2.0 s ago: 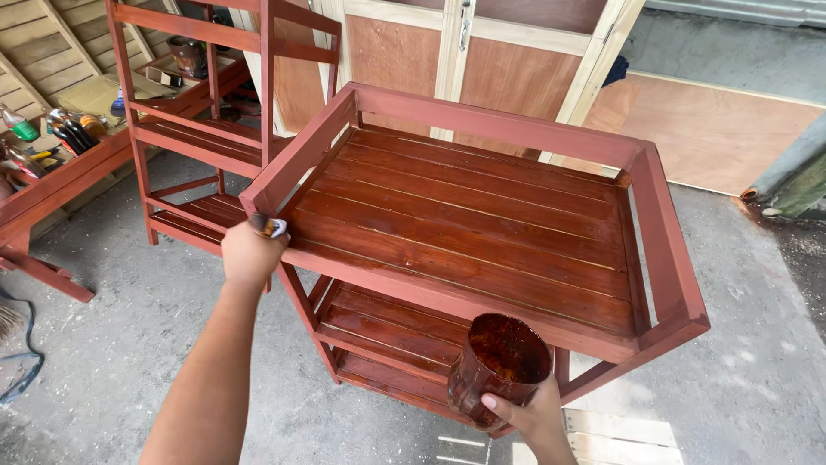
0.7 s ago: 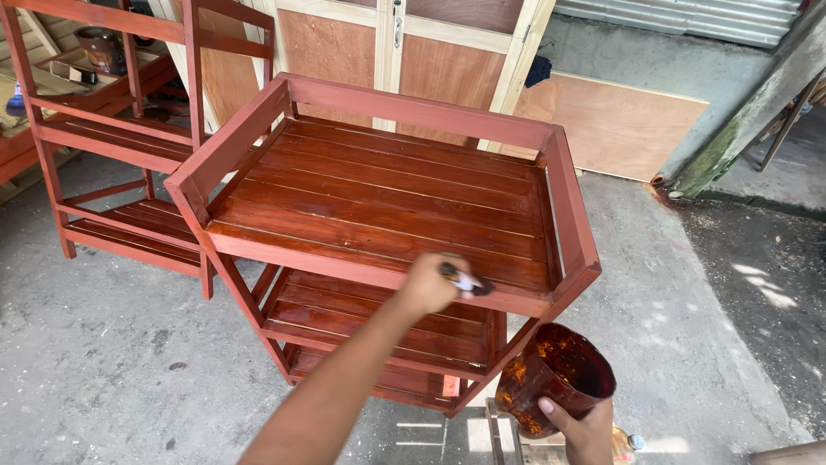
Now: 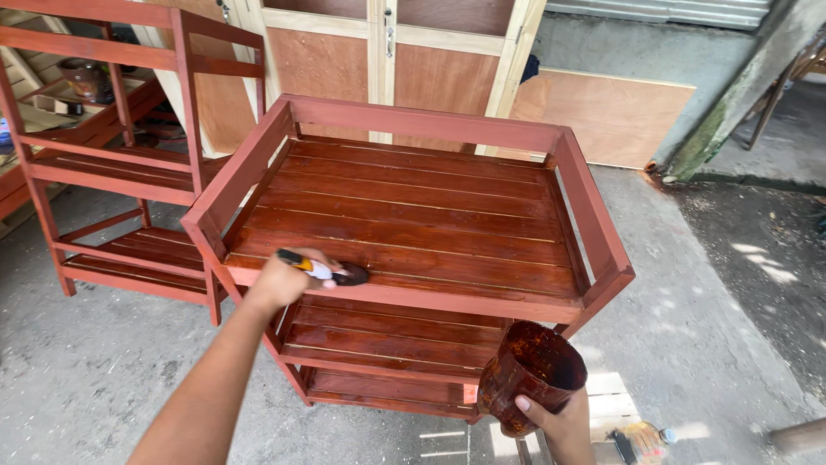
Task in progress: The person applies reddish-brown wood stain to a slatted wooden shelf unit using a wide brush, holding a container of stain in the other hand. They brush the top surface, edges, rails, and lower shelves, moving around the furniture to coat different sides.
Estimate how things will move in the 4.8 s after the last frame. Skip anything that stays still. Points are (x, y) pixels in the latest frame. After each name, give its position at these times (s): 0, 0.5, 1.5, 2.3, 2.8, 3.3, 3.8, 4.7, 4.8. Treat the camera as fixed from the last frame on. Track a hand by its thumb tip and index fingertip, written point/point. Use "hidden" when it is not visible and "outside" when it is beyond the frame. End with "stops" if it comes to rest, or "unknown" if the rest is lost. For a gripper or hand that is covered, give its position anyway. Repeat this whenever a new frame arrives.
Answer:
wide paintbrush with black, yellow and white handle: (320, 270) (505, 288) (567, 297) (569, 294) (586, 298) (444, 274) (551, 368) (582, 417) (579, 410)
cut plastic bottle container of stain: (532, 377) (581, 404) (590, 408) (598, 401) (570, 382) (564, 386) (538, 392) (570, 398) (566, 396)
left hand: (329, 288)/(331, 273) (506, 302)/(512, 290) (568, 301)/(579, 299) (579, 311)/(582, 300) (588, 312)/(588, 298) (445, 284)/(448, 280) (558, 401)/(566, 370) (562, 418)/(575, 416) (561, 414)/(576, 409)
right hand: (521, 400)/(543, 353) (567, 423)/(596, 381) (576, 430)/(605, 390) (583, 421)/(611, 382) (560, 403)/(577, 363) (552, 411)/(573, 364) (517, 423)/(554, 359) (534, 431)/(575, 371) (531, 426)/(575, 368)

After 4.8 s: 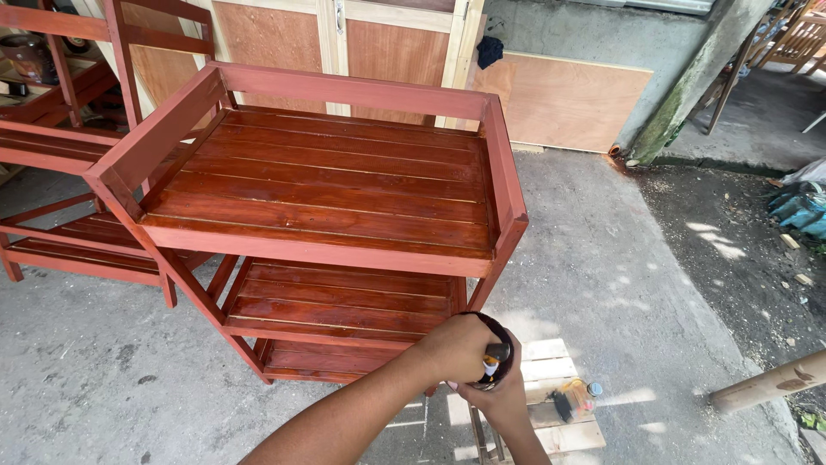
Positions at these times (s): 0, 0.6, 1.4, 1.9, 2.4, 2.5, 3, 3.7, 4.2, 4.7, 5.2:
wide paintbrush with black, yellow and white handle: (492, 362) (435, 272) (434, 276) (468, 262) (480, 226) (489, 213) (440, 231) (464, 242) (338, 228) (201, 218) (144, 209)
cut plastic bottle container of stain: (485, 353) (473, 327) (494, 334) (547, 355) (547, 358) (542, 356) (540, 355) (508, 339) (420, 309) (372, 301) (335, 294)
left hand: (476, 366)/(490, 361) (445, 277)/(447, 272) (440, 276)/(449, 274) (478, 257)/(475, 253) (495, 216)/(493, 216) (504, 203)/(504, 204) (455, 222)/(450, 220) (474, 246)/(464, 248) (349, 229)/(347, 230) (216, 218)/(209, 224) (145, 209)/(140, 200)
right hand: (451, 381)/(495, 327) (442, 346)/(492, 306) (463, 342)/(518, 321) (516, 365)/(575, 351) (514, 370)/(572, 350) (511, 369)/(569, 347) (506, 370)/(564, 347) (479, 360)/(525, 328) (397, 337)/(439, 289) (349, 327)/(392, 277) (314, 325)/(356, 270)

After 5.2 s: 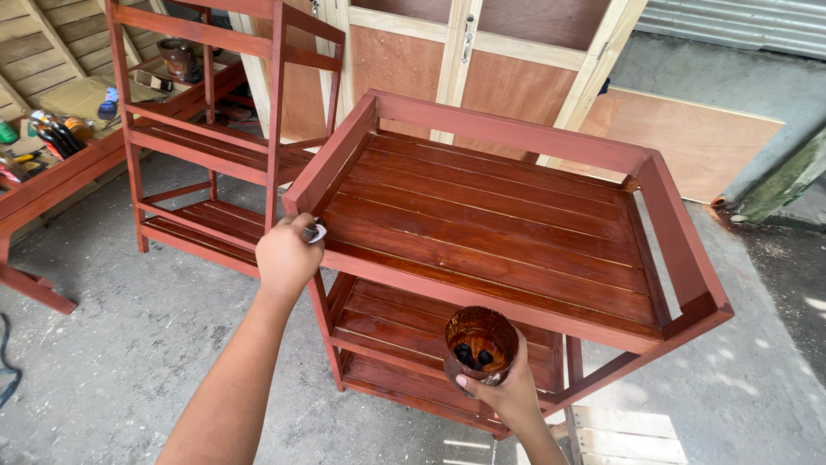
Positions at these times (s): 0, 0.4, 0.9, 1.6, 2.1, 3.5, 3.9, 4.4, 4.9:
wide paintbrush with black, yellow and white handle: (314, 232) (324, 230) (292, 215) (342, 245) (324, 227) (339, 243) (318, 221) (306, 235) (305, 221)
cut plastic bottle container of stain: (480, 346) (470, 348) (480, 346) (458, 333) (451, 327) (455, 328) (452, 327) (446, 331) (444, 332)
left hand: (315, 232)/(312, 224) (329, 238)/(324, 228) (308, 222)/(291, 208) (338, 249)/(338, 243) (338, 238)/(335, 231) (340, 248)/(339, 238) (321, 215)/(311, 206) (316, 235)/(300, 233) (316, 217)/(300, 225)
right hand: (459, 378)/(501, 323) (449, 379)/(489, 323) (461, 376)/(498, 323) (442, 364)/(474, 306) (437, 357)/(466, 301) (441, 359)/(470, 300) (438, 359)/(469, 300) (431, 364)/(461, 307) (430, 363)/(458, 308)

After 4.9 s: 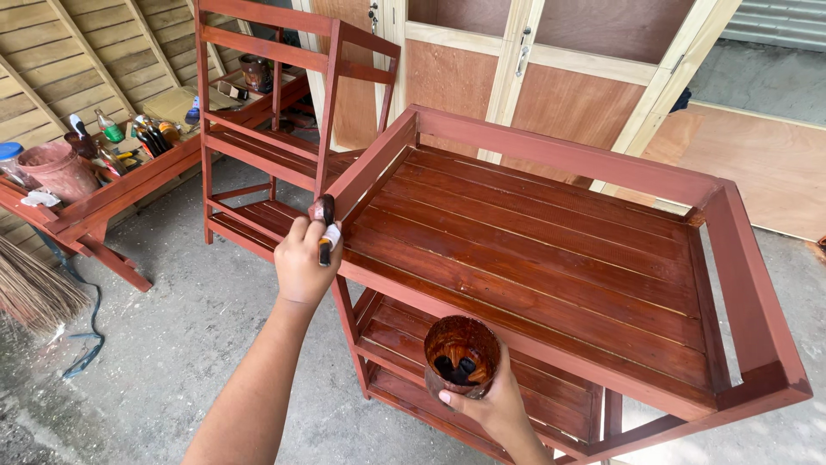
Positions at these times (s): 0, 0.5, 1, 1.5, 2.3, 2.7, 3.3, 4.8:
wide paintbrush with black, yellow and white handle: (328, 232) (347, 265) (340, 264) (352, 256) (614, 364) (704, 414) outside (523, 421)
cut plastic bottle container of stain: (461, 359) (473, 363) (477, 367) (485, 376) outside outside outside outside
left hand: (339, 230)/(323, 236) (354, 268)/(350, 262) (345, 254)/(340, 243) (363, 259)/(353, 253) (618, 364)/(612, 353) (746, 442)/(725, 417) outside (543, 430)/(531, 404)
right hand: (441, 392)/(478, 335) (454, 395)/(491, 340) (458, 398)/(498, 342) (464, 407)/(504, 351) outside/(612, 443) outside outside/(660, 454) outside

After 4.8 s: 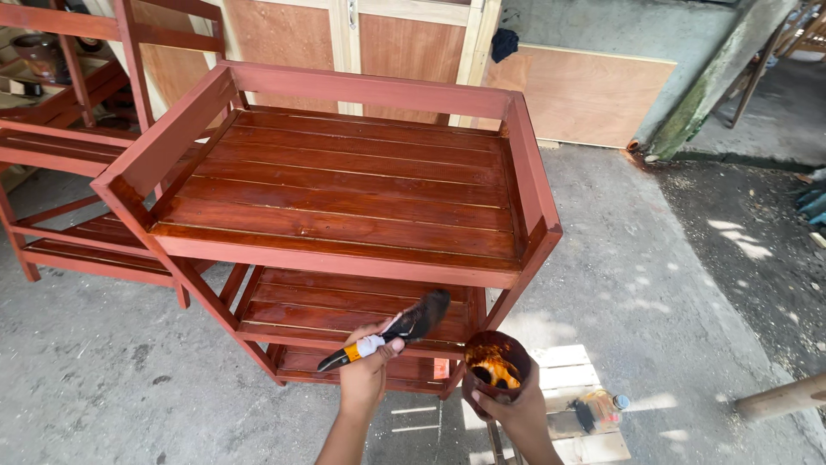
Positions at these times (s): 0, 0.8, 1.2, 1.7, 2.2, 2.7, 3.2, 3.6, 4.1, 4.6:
wide paintbrush with black, yellow and white handle: (381, 340) (175, 317) (228, 304) (170, 296) (173, 298) (303, 307) (445, 320) (504, 320) (488, 327) (412, 338)
cut plastic bottle container of stain: (496, 371) (402, 359) (381, 356) (369, 355) (383, 353) (475, 365) (576, 397) (611, 426) (605, 429) (592, 423)
left hand: (397, 342)/(386, 324) (190, 310)/(175, 308) (241, 296)/(229, 295) (186, 286)/(172, 283) (186, 286)/(175, 284) (315, 294)/(306, 291) (459, 311)/(446, 303) (522, 319)/(509, 309) (502, 325)/(491, 313) (423, 331)/(410, 323)
right hand: (475, 393)/(511, 356) (382, 384)/(422, 337) (359, 382)/(401, 336) (347, 380)/(388, 334) (362, 379)/(401, 335) (455, 390)/(494, 344) (557, 423)/(595, 381) (592, 451)/(633, 411) (585, 455)/(624, 412) (572, 446)/(611, 406)

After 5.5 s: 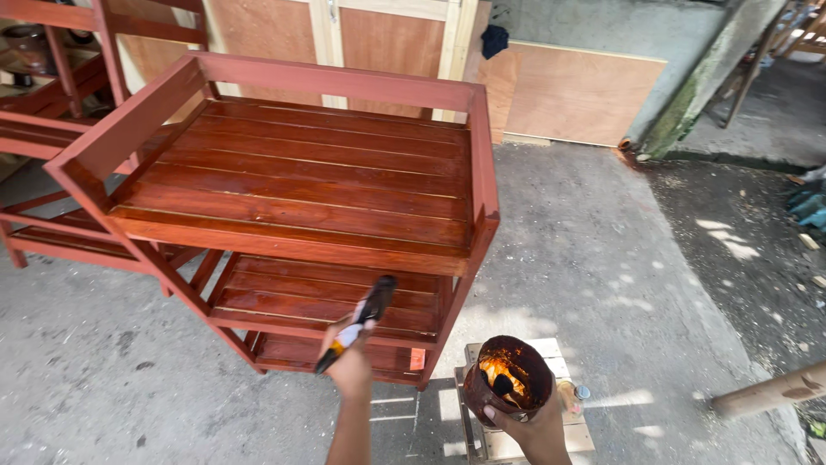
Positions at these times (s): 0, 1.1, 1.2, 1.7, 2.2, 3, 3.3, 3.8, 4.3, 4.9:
wide paintbrush with black, yellow and white handle: (354, 328) (107, 292) (100, 299) (162, 295) (153, 295) (109, 289) (248, 295) (222, 306) (357, 296) (202, 287)
cut plastic bottle container of stain: (508, 380) (352, 325) (339, 324) (306, 316) (277, 324) (332, 339) (398, 355) (461, 364) (455, 366) (439, 346)
left hand: (369, 324)/(357, 319) (125, 278)/(109, 281) (115, 286)/(98, 290) (182, 286)/(169, 285) (171, 288)/(158, 286) (132, 275)/(115, 279) (265, 286)/(252, 287) (231, 299)/(232, 297) (373, 288)/(360, 284) (227, 285)/(204, 281)
right hand: (488, 408)/(522, 365) (331, 353)/(372, 308) (317, 349)/(357, 305) (287, 348)/(331, 285) (258, 360)/(290, 303) (312, 372)/(348, 317) (375, 387)/(408, 337) (435, 394)/(474, 344) (430, 398)/(473, 345) (418, 378)/(461, 329)

